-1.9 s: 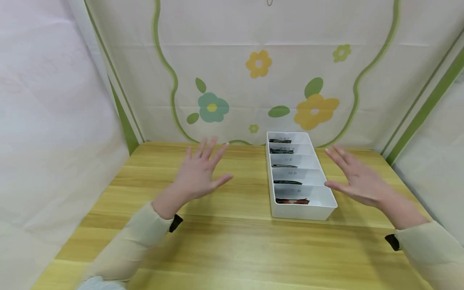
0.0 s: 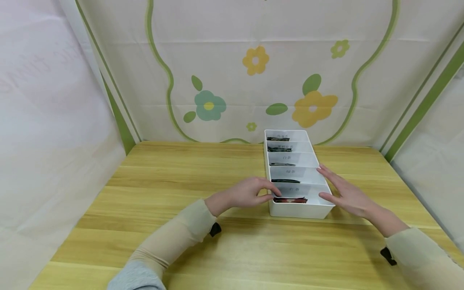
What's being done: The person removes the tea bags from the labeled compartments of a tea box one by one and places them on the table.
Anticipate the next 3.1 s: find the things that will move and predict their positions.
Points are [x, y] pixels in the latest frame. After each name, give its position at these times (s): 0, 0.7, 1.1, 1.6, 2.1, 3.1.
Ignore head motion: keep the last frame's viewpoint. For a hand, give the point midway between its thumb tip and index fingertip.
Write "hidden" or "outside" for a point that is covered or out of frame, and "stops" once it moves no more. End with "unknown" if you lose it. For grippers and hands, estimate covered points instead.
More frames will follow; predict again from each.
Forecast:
red and black tea bag: hidden [293, 196] [293, 195] [292, 196] [292, 195] [290, 183]
left hand: [278, 199] [281, 196] [282, 196] [281, 196] [279, 192] [277, 178]

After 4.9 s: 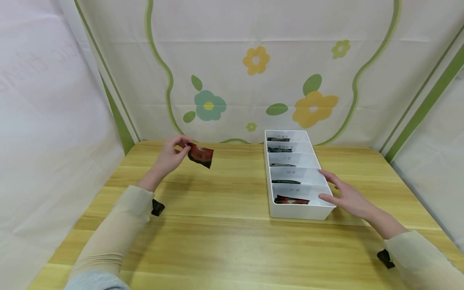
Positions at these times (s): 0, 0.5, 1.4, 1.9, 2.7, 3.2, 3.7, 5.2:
red and black tea bag: [201, 155] [186, 156] [177, 170] stops
left hand: [190, 145] [176, 146] [171, 161] [171, 163] [189, 154] [220, 170] [256, 180] [282, 197]

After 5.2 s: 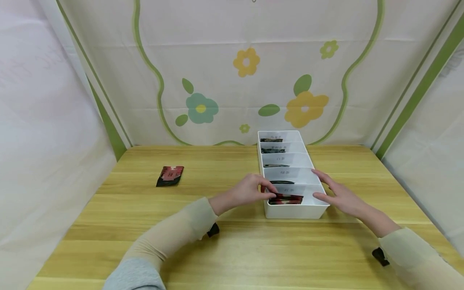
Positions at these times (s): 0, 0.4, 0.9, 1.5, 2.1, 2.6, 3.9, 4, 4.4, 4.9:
red and black tea bag: [288, 198] [288, 196] [288, 186] [273, 170] [228, 172] [207, 169] [196, 174] stops
left hand: [277, 198] [277, 194] [276, 181] [258, 166] [217, 162] [198, 159] [189, 168] stops

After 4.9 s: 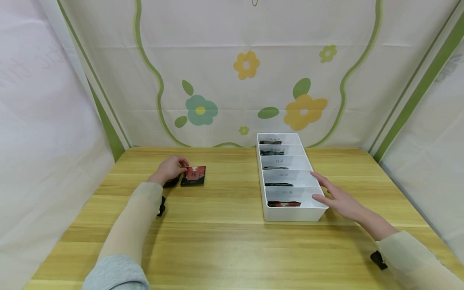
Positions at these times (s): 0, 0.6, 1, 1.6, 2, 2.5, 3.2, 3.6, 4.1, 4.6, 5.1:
left hand: [185, 169] [192, 160] [220, 162] [260, 182] [273, 193] [277, 203] [273, 203] [273, 204] [273, 205] [275, 202] [276, 192]

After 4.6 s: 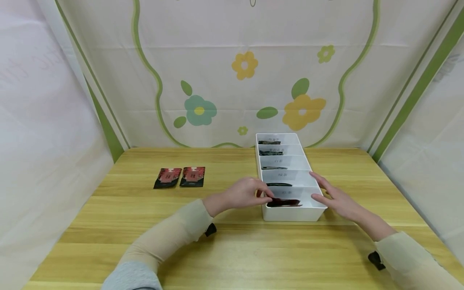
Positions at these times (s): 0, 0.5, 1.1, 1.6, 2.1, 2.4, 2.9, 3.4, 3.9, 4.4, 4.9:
red and black tea bag: [283, 202] [285, 196] [284, 181] [257, 175] [231, 168] [223, 166] [219, 169] [220, 172] [219, 175] stops
left hand: [274, 202] [275, 192] [268, 176] [244, 164] [219, 156] [213, 156] [211, 159] [212, 165] [212, 168] [211, 169] [210, 165]

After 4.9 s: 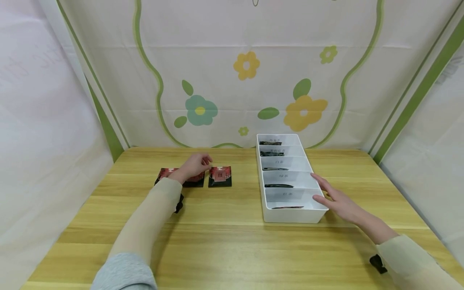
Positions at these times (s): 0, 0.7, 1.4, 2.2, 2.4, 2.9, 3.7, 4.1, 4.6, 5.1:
red and black tea bag: [288, 207] [288, 207] [288, 207] [288, 207] [289, 206] [285, 204] [287, 193] [284, 186] [262, 176] [237, 165]
left hand: [211, 165] [220, 166] [260, 191] [280, 212] [280, 209] [277, 204] [275, 185] [271, 177] [248, 168] [224, 158]

